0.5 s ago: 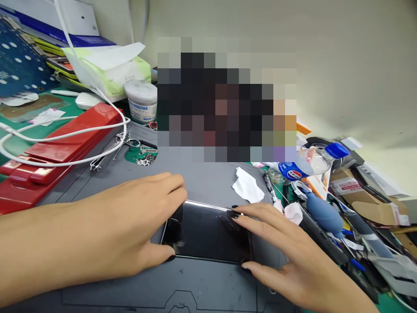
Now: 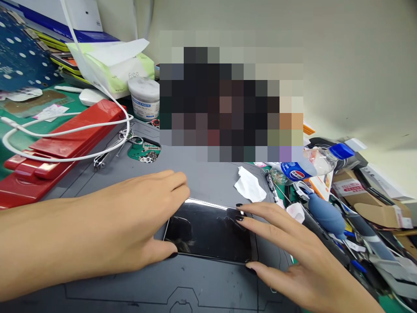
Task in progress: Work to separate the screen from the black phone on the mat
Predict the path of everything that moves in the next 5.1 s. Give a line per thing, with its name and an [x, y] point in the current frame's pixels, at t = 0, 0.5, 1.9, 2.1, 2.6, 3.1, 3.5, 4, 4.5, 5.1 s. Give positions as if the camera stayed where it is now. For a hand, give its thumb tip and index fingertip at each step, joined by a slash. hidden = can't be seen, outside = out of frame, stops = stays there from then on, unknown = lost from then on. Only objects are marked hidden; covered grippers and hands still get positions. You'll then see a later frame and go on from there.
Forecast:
clear glass screen protector: [210, 230] [209, 230] [207, 229] [206, 229] [204, 230] [202, 228] [201, 230] [208, 234] [209, 230] [209, 233]
left hand: [173, 239]/[176, 218] [167, 239]/[171, 221] [164, 238]/[172, 219] [165, 234]/[171, 217] [168, 236]/[172, 215] [167, 234]/[176, 205] [161, 233]/[178, 206] [166, 237]/[175, 212] [161, 239]/[171, 216] [163, 236]/[174, 212]
right hand: [252, 245]/[235, 224] [250, 242]/[230, 228] [249, 243]/[230, 230] [247, 242]/[230, 229] [233, 257]/[225, 220] [245, 285]/[232, 202] [280, 208]/[276, 189] [248, 245]/[250, 215] [245, 245]/[237, 216] [242, 251]/[237, 220]

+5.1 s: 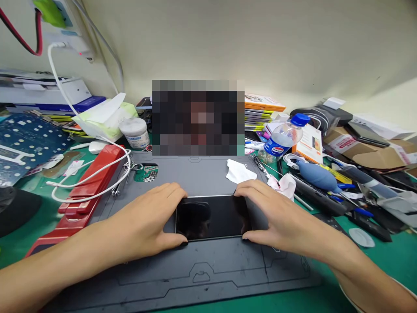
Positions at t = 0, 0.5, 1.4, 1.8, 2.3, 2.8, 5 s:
left hand: [178, 230]/[181, 211] [176, 234]/[184, 215] [172, 241]/[181, 225] [173, 239]/[180, 223] [176, 236]/[178, 221] [182, 234]/[182, 221] unknown
right hand: [245, 225]/[232, 201] [248, 223]/[227, 203] [242, 215]/[224, 212] [243, 215]/[226, 215] [241, 214]/[226, 215] [240, 217]/[226, 216] [248, 230]/[235, 175]

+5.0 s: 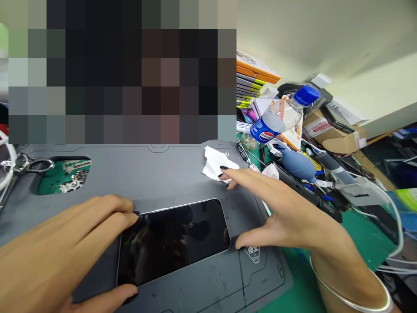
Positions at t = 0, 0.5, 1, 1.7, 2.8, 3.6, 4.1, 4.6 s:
clear glass screen protector: hidden [178, 237] [177, 236] [183, 229] [187, 230] stops
right hand: [226, 244]/[215, 173] [219, 246]/[212, 201] [220, 241]/[213, 201] [226, 230]/[211, 199] [235, 235]/[215, 198] [231, 232]/[213, 199] stops

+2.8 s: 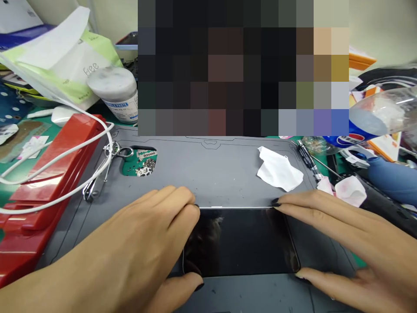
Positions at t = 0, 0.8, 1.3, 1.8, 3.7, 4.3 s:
left hand: [166, 262]/[190, 221] [169, 260]/[193, 226] [173, 255]/[189, 220] [168, 258]/[190, 219] [169, 261]/[181, 236] [171, 260]/[186, 228]
right hand: [297, 261]/[273, 212] [292, 257]/[271, 212] [294, 257]/[271, 213] [295, 257]/[273, 212] [300, 256]/[279, 206] [290, 250]/[268, 205]

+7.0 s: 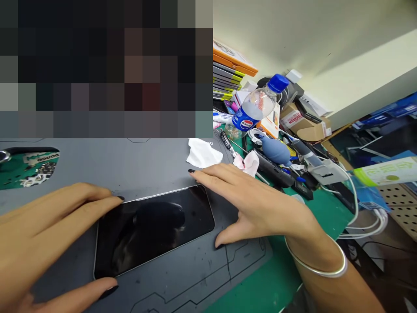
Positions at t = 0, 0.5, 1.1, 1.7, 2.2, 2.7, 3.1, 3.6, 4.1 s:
clear glass screen protector: hidden [167, 222] [167, 216] [169, 219] [170, 216] [169, 215] [167, 218] [167, 222] [176, 216]
right hand: [205, 241]/[187, 178] [202, 229]/[193, 188] [202, 220]/[192, 187] [203, 220]/[194, 185] [202, 220]/[192, 188] [205, 221]/[193, 187] [202, 219]/[192, 189] [203, 227]/[191, 188] [208, 214]/[191, 189]

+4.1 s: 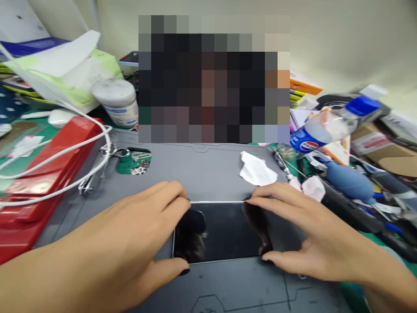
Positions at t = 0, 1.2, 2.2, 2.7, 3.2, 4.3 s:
clear glass screen protector: [222, 230] [220, 232] [218, 231] [222, 229] [229, 218] [221, 236]
left hand: [168, 261]/[179, 236] [166, 251]/[181, 225] [165, 252]/[180, 224] [168, 238]/[183, 219] unknown
right hand: [254, 237]/[238, 207] [256, 235]/[238, 213] [253, 235]/[242, 216] [266, 247]/[265, 210] [280, 221]/[275, 230] [260, 239]/[241, 227]

